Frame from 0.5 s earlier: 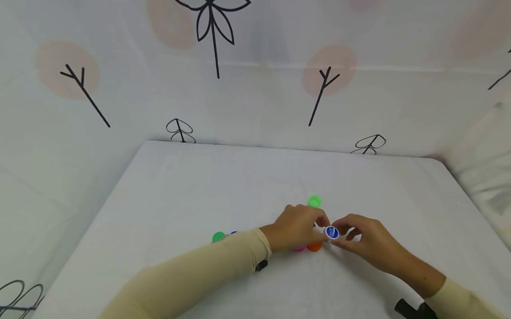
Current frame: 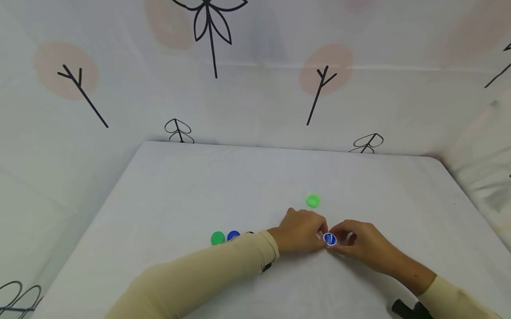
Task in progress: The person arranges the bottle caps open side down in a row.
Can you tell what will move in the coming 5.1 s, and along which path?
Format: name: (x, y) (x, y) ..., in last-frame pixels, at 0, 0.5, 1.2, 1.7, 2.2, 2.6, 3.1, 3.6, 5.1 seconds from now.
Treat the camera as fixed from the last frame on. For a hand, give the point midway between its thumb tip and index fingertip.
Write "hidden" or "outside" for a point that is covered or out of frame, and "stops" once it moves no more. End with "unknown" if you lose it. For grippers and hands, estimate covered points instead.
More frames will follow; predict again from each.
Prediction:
light green bottle cap: (313, 201) (313, 201) (313, 201) (313, 201) (315, 200) (315, 201) (318, 191) (317, 192) (323, 188)
left hand: (335, 241) (334, 244) (327, 219) (320, 204) (320, 208) (321, 209) (323, 195) (324, 194) (332, 190)
right hand: (337, 243) (337, 247) (338, 230) (327, 205) (323, 203) (323, 204) (326, 196) (326, 194) (334, 189)

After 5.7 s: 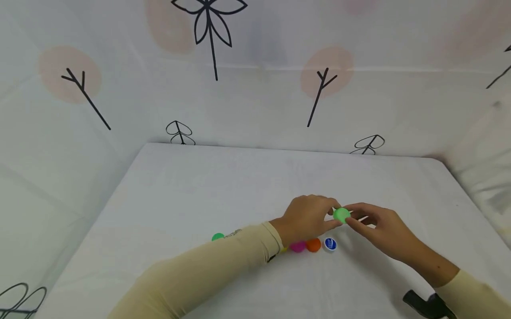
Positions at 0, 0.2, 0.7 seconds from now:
light green bottle cap: (342, 215) (347, 226) (347, 240)
left hand: (349, 218) (355, 229) (354, 245)
right hand: (351, 217) (355, 230) (357, 247)

